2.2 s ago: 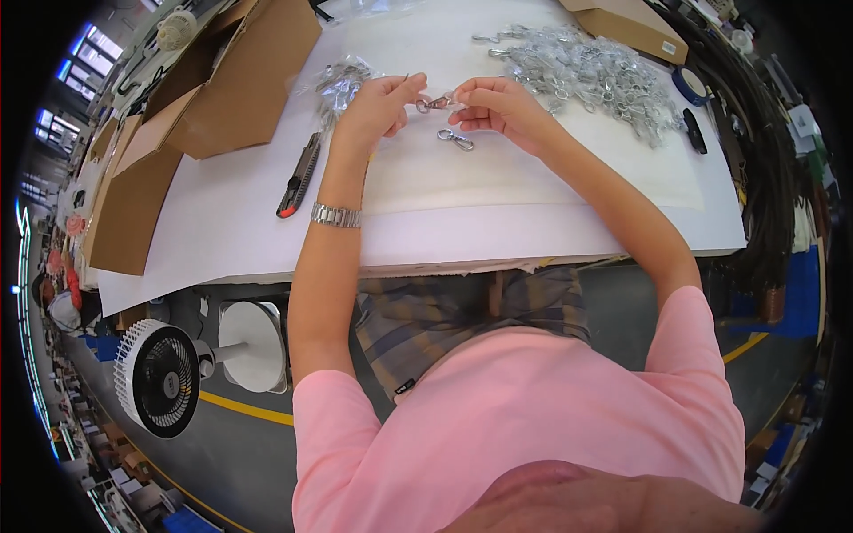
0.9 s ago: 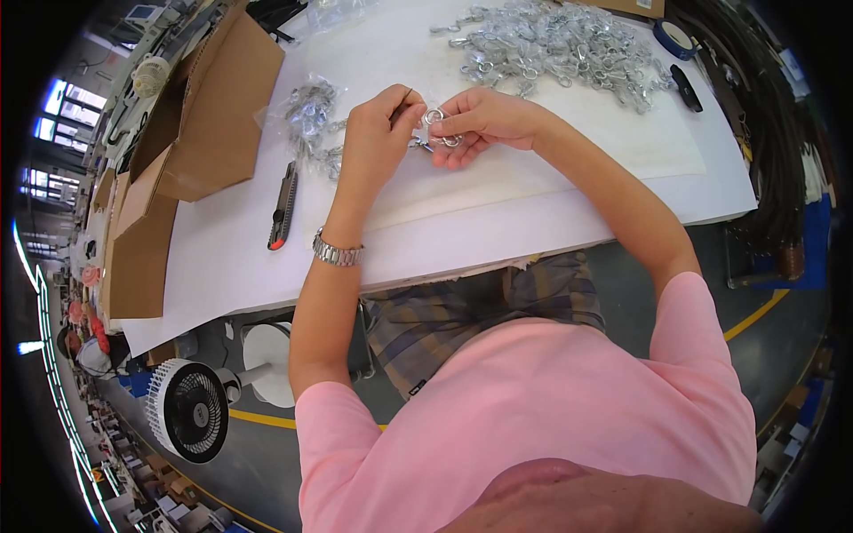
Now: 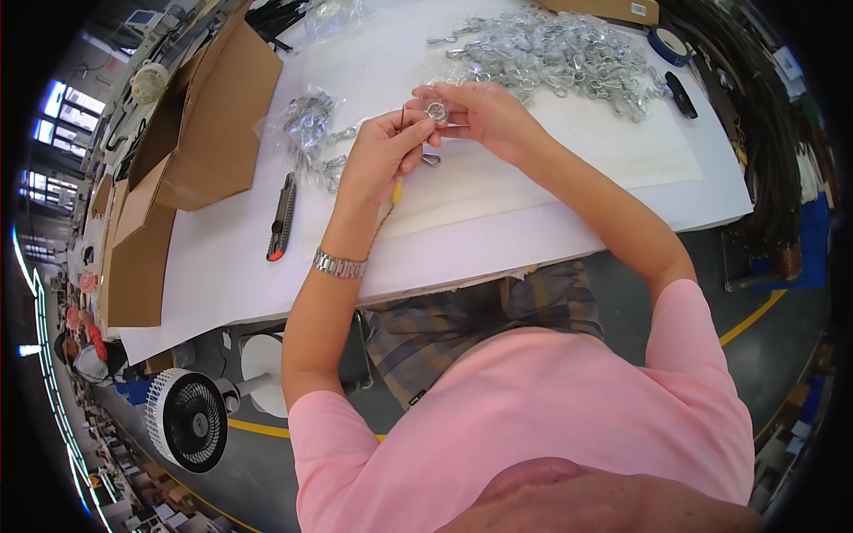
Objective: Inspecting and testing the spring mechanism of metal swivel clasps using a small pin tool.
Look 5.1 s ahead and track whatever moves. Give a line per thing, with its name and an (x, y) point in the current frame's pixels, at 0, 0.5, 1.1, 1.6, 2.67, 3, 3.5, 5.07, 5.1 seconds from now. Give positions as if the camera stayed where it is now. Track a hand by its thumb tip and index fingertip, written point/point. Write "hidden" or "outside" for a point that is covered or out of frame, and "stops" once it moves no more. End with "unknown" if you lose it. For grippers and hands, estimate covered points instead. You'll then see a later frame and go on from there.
pin tool with yellow handle and cord: (397, 187) (388, 179) (389, 178) (392, 180) (390, 178) (393, 179) (380, 112) (389, 180) (389, 180)
metal swivel clasp: (436, 112) (408, 107) (412, 105) (419, 106) (414, 106) (414, 102) (427, 102) (435, 120) (436, 119)
left hand: (429, 119)/(437, 125) (407, 103)/(416, 106) (404, 103)/(413, 102) (410, 104)/(419, 104) (403, 101)/(414, 102) (406, 99)/(410, 100) (409, 104)/(416, 115) (420, 109)/(422, 114) (420, 111)/(422, 114)
right hand: (444, 80)/(422, 93) (454, 79)/(435, 94) (449, 84)/(436, 99) (449, 86)/(435, 95) (456, 75)/(439, 92) (451, 78)/(432, 92) (447, 82)/(428, 90) (432, 105)/(431, 130) (430, 109)/(431, 133)

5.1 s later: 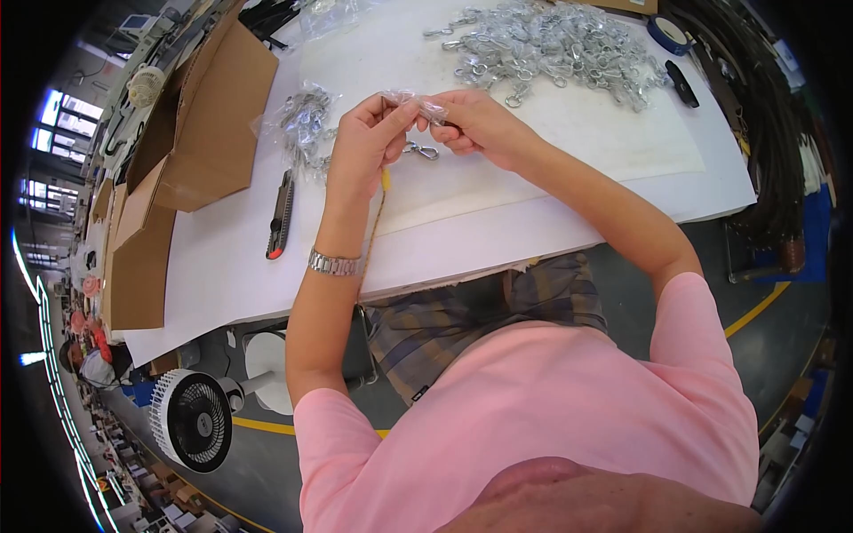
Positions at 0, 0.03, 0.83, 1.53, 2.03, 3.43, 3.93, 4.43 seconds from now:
pin tool with yellow handle and cord: (385, 176) (386, 176) (387, 172) (386, 166) (395, 178) (361, 96) (321, 93) (251, 144)
metal swivel clasp: (429, 113) (430, 113) (421, 116) (418, 105) (422, 109) (441, 173) (441, 173) hidden
left hand: (415, 103)/(418, 108) (415, 105)/(417, 109) (401, 102)/(412, 100) (405, 105)/(428, 92) (423, 115)/(440, 99) (378, 95)/(391, 95) (326, 96)/(340, 92) (247, 137)/(255, 125)
right hand: (426, 99)/(427, 124) (425, 102)/(427, 127) (426, 109)/(416, 124) (432, 103)/(432, 115) (435, 107)/(432, 111) outside (509, 447)/(480, 442) (285, 131)/(273, 117)

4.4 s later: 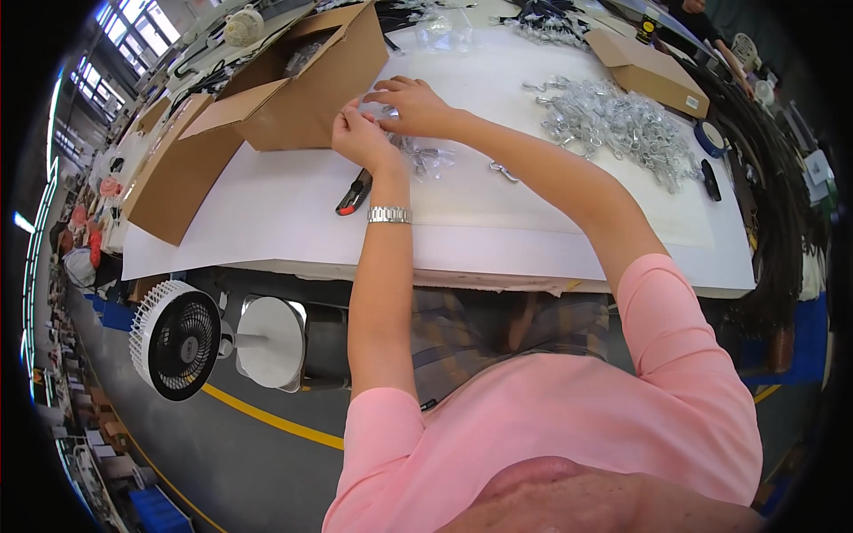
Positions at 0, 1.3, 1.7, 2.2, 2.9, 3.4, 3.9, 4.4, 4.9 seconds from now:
pin tool with yellow handle and cord: (345, 117) (373, 115) (368, 109) (372, 107) (408, 108) (437, 110) (496, 126) (461, 183) (457, 174)
metal swivel clasp: hidden hidden hidden (506, 178) (513, 181) (521, 155) (519, 169) (512, 158) (503, 140)
small heap of bagged clasps: (404, 136) (449, 172) (481, 177) stops
left hand: (344, 110)/(354, 103) (384, 107)/(397, 106) (381, 102)/(392, 98) (385, 102)/(397, 101) (375, 128)/(374, 123) (444, 125)/(440, 129) (510, 143)/(506, 145) (504, 138)/(507, 150) (499, 131)/(492, 137)
right hand: (376, 121)/(369, 105) (419, 138)/(419, 133) (461, 127)/(462, 120) (518, 183)/(523, 179) (525, 185)/(525, 179) (523, 155)/(511, 156) (511, 152)/(505, 170) (520, 145)/(510, 149) (532, 135)/(521, 139)

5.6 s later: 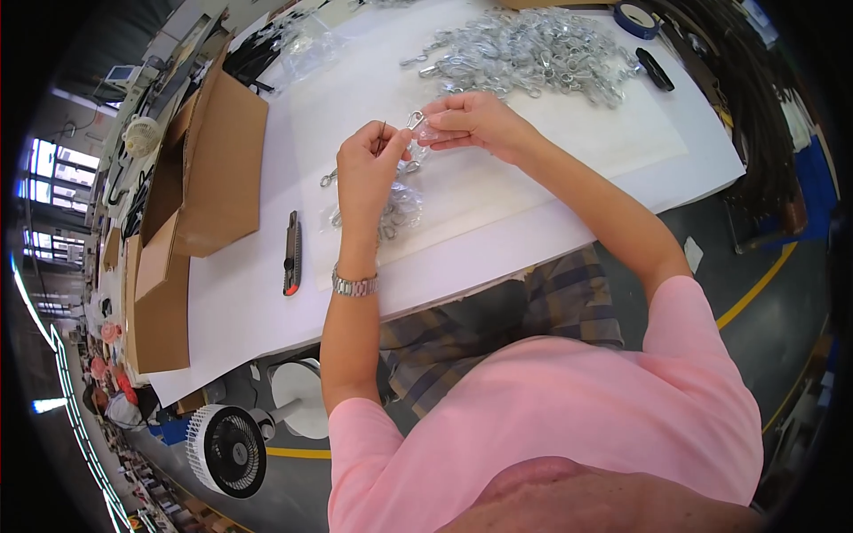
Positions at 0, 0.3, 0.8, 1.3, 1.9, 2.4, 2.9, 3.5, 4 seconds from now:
pin tool with yellow handle and cord: (384, 131) (392, 127) (402, 138) (399, 135) (395, 135) (400, 136) (394, 136) (387, 134) (389, 196)
metal swivel clasp: (413, 124) (428, 121) (433, 132) (434, 129) (432, 125) (437, 129) (435, 129) (423, 119) (422, 116)
left hand: (409, 130)/(405, 144) (417, 129)/(414, 142) (426, 138)/(421, 151) (428, 138)/(424, 150) (424, 133)/(421, 145) (427, 135)/(425, 148) (424, 135)/(423, 147) (412, 127)/(414, 142) (398, 117)/(409, 130)
right hand: (434, 111)/(425, 118) (438, 103)/(433, 112) (442, 90)/(430, 105) (441, 90)/(430, 108) (437, 92)/(428, 108) (441, 90)/(425, 106) (442, 91)/(424, 104) (436, 95)/(419, 108) (424, 104)/(409, 120)

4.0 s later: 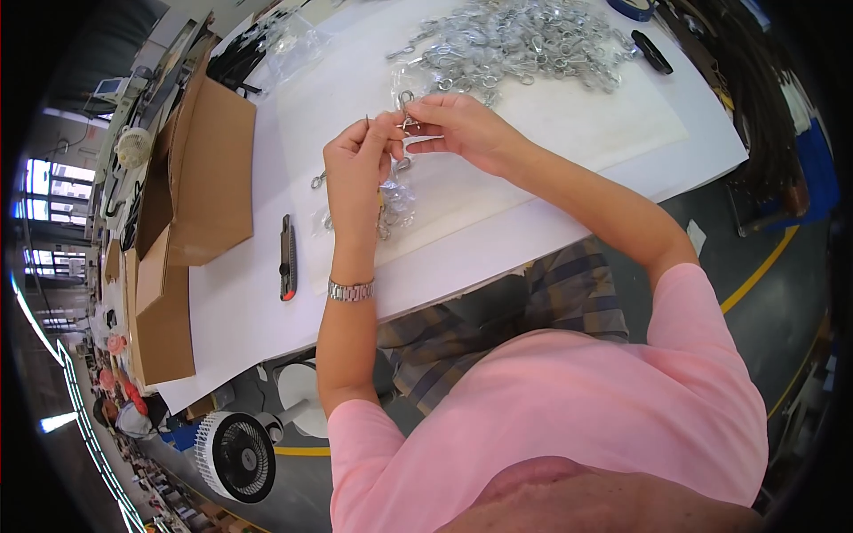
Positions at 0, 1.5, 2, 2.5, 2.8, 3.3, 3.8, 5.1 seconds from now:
pin tool with yellow handle and cord: (380, 196) hidden hidden (356, 117) (347, 114) (355, 122) (363, 130) (348, 127)
metal swivel clasp: (407, 113) (396, 144) (400, 130) (446, 112) (446, 112) hidden hidden hidden
metal swivel clasp: hidden hidden hidden hidden (401, 159) (400, 136) (401, 149) (411, 113)
left hand: (384, 114)/(396, 127) (390, 145)/(411, 129) (402, 136)/(422, 128) (364, 122)/(376, 110) (356, 118)/(371, 114) (385, 129)/(391, 137) (391, 126)/(386, 148) (381, 120)/(389, 122)
right hand: (411, 98)/(396, 116) (415, 141)/(431, 156) (416, 124)/(426, 136) (438, 64)/(420, 76) (412, 171)/(403, 155) (410, 127)/(405, 128) (402, 141)/(405, 150) (410, 114)/(404, 126)

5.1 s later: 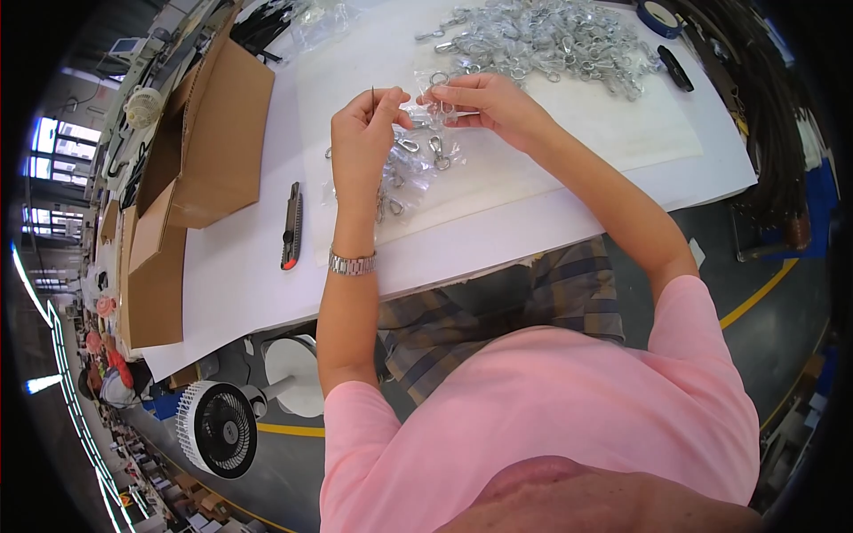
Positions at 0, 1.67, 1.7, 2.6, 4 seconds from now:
pin tool with yellow handle and cord: (373, 99) (401, 174) (400, 174) (398, 109) (367, 166)
metal swivel clasp: (439, 93) (437, 94) (434, 92) (436, 94) (421, 108)
left hand: (408, 95)/(415, 99) (430, 102)/(435, 105) (424, 100)/(430, 102) (422, 99)/(422, 90) (373, 99)/(387, 92)
right hand: (437, 93)/(429, 105) (455, 70)/(440, 84) (457, 67)/(441, 81) (452, 71)/(433, 84) (433, 105)/(434, 116)

